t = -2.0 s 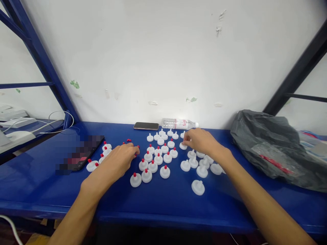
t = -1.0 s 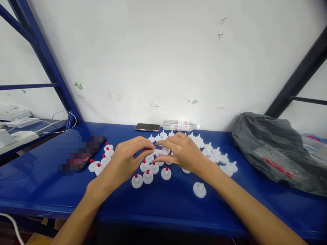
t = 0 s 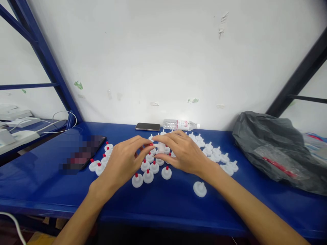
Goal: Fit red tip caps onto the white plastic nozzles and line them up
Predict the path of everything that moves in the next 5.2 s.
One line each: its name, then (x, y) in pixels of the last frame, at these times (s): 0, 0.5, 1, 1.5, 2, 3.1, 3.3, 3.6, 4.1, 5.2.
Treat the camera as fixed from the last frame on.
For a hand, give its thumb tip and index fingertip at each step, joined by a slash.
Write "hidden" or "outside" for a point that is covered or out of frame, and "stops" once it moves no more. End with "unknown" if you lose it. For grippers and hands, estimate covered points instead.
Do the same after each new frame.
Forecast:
white plastic nozzle: (160, 147) (160, 144) (160, 150) (160, 144) (143, 148) (144, 157) stops
white plastic nozzle: hidden hidden hidden hidden hidden (185, 136) (184, 137) (183, 137) (178, 142) (157, 149)
red tip cap: (154, 146) (153, 144) (152, 149) (153, 144) (140, 147) (143, 152) (143, 152) (143, 152) (143, 152) hidden
red tip cap: hidden hidden hidden hidden hidden hidden hidden (138, 146) (139, 145) (152, 146)
left hand: (153, 147)/(152, 147) (151, 146)/(153, 147) (149, 149)/(152, 153) (150, 146)/(153, 147) (137, 146)/(140, 148) (136, 154)/(136, 161) (133, 155)/(136, 162) (132, 149)/(134, 155) (136, 143)/(139, 144) (152, 145)/(150, 146)
right hand: (156, 155)/(153, 140) (157, 151)/(157, 140) (157, 155)/(157, 146) (157, 150)/(156, 140) (168, 138)/(162, 134) (187, 135)/(185, 135) (185, 135)/(184, 138) (184, 135)/(182, 133) (183, 140)/(179, 136) (162, 148)/(157, 152)

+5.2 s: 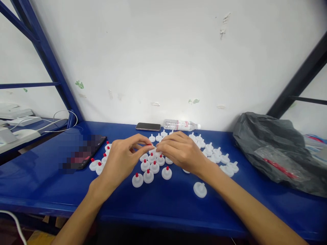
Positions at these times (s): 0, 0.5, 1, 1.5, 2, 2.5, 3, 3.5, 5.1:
white plastic nozzle: (158, 149) (155, 146) (161, 144) (161, 147) (160, 151) (159, 152) (160, 153) (158, 151) (181, 140)
red tip cap: (153, 146) (150, 142) (153, 146) (154, 148) hidden hidden hidden hidden (181, 136)
left hand: (153, 145)/(151, 146) (150, 143)/(148, 142) (153, 146)/(150, 145) (152, 148)/(149, 155) (153, 148)/(147, 163) (152, 149)/(145, 162) (154, 149)/(145, 162) (155, 147)/(146, 162) (137, 150)/(139, 156)
right hand: (163, 148)/(158, 152) (159, 149)/(157, 143) (158, 151)/(159, 139) (158, 154)/(158, 141) (161, 152)/(159, 143) (159, 155)/(158, 146) (157, 161)/(156, 147) (160, 157)/(155, 145) (182, 139)/(180, 137)

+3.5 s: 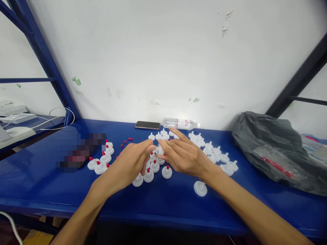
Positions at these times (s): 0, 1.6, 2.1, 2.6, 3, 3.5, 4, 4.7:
white plastic nozzle: (159, 150) (181, 139) (181, 141) stops
white plastic nozzle: hidden (177, 136) (177, 136) (177, 133) (176, 134) (166, 142) (159, 149) (157, 145)
left hand: (156, 146)/(147, 161) (137, 149)/(139, 155) (137, 153)/(138, 160) unknown
right hand: (160, 156)/(156, 144) (182, 138)/(180, 136) (176, 137)/(173, 135) (176, 135)/(174, 131) (175, 135)/(174, 132) (169, 145)/(161, 141) (161, 152)/(152, 150) (154, 156)/(151, 134)

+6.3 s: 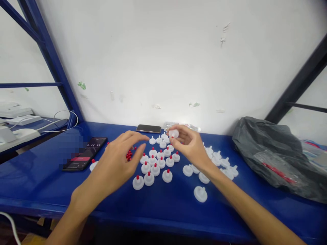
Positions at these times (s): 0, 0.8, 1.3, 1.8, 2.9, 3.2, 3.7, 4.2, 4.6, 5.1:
white plastic nozzle: (174, 133) (158, 154) (171, 137) (182, 140) hidden hidden hidden hidden hidden hidden
white plastic nozzle: (172, 137) (172, 137) (172, 137) (172, 137) (173, 136) (176, 136) (168, 140) (168, 141) (167, 142) (160, 151)
red tip cap: (173, 137) (159, 163) (177, 143) (183, 135) hidden hidden hidden hidden hidden (182, 139)
red tip cap: hidden hidden hidden hidden hidden hidden hidden hidden (138, 152) (150, 148)
left hand: (146, 145)/(149, 140) (173, 171)/(172, 145) (142, 137)/(142, 130) (130, 136)/(119, 147) (125, 161)/(129, 166) (125, 161)/(129, 167) (127, 160)/(130, 165) (128, 158)/(132, 162) (135, 153)/(140, 155) (147, 148)/(152, 146)
right hand: (170, 140)/(169, 132) (155, 179)/(161, 160) (169, 139)/(168, 140) (184, 136)/(183, 139) (173, 135)/(172, 136) (174, 137)/(175, 135) (169, 141)/(167, 140) (169, 141)/(166, 142) (167, 143)/(163, 142) (160, 152)/(155, 150)

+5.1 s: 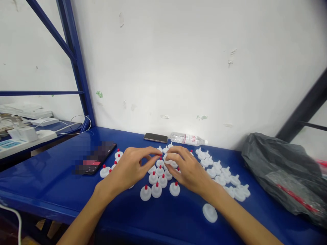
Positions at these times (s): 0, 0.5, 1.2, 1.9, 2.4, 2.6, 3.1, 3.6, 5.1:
white plastic nozzle: (170, 161) (171, 162) (169, 158) (169, 161) (168, 154) (185, 145) (184, 150) (182, 154) hidden
red tip cap: (161, 157) (163, 159) (163, 156) (162, 154) (162, 154) (179, 144) (185, 145) (182, 149) hidden
left hand: (159, 157)/(163, 156) (160, 160)/(166, 159) (161, 159)/(164, 156) (162, 159)/(154, 174) (159, 153)/(153, 165) (144, 142)/(143, 148) (140, 149)/(138, 158) (142, 162)/(141, 165) (147, 158)/(151, 159)
right hand: (170, 162)/(165, 160) (170, 163)/(166, 159) (169, 164)/(165, 150) (165, 167)/(163, 153) (170, 159)/(163, 148) (181, 147)/(177, 144) (183, 146)/(183, 146) (183, 150)/(181, 151) (178, 153)/(172, 149)

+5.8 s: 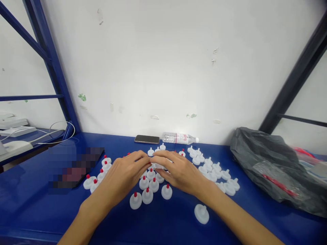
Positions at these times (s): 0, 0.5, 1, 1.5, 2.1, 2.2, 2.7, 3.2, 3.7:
white plastic nozzle: (158, 165) (159, 162) (157, 166) (156, 161) (171, 141) (170, 143) (169, 152) hidden hidden
white plastic nozzle: (162, 147) (162, 147) (162, 147) (162, 147) (162, 147) (162, 147) (162, 147) (162, 146) (158, 158)
red tip cap: hidden (151, 163) (152, 169) (162, 150) (169, 138) (169, 139) hidden hidden hidden
red tip cap: hidden hidden hidden hidden hidden hidden hidden (137, 155) (144, 156)
left hand: (148, 164)/(150, 163) (150, 165)/(150, 166) (152, 163)/(146, 177) (149, 160)/(145, 172) (133, 172)/(137, 172) (134, 174)/(137, 172) (135, 174)/(137, 178) (135, 157)/(136, 157) (143, 158)/(148, 157)
right hand: (158, 168)/(150, 160) (156, 171)/(151, 151) (155, 173)/(150, 153) (157, 164)/(150, 155) (169, 138)/(169, 138) (168, 140)/(168, 140) (165, 146)/(165, 147) (165, 143)/(164, 144) (151, 163)/(152, 156)

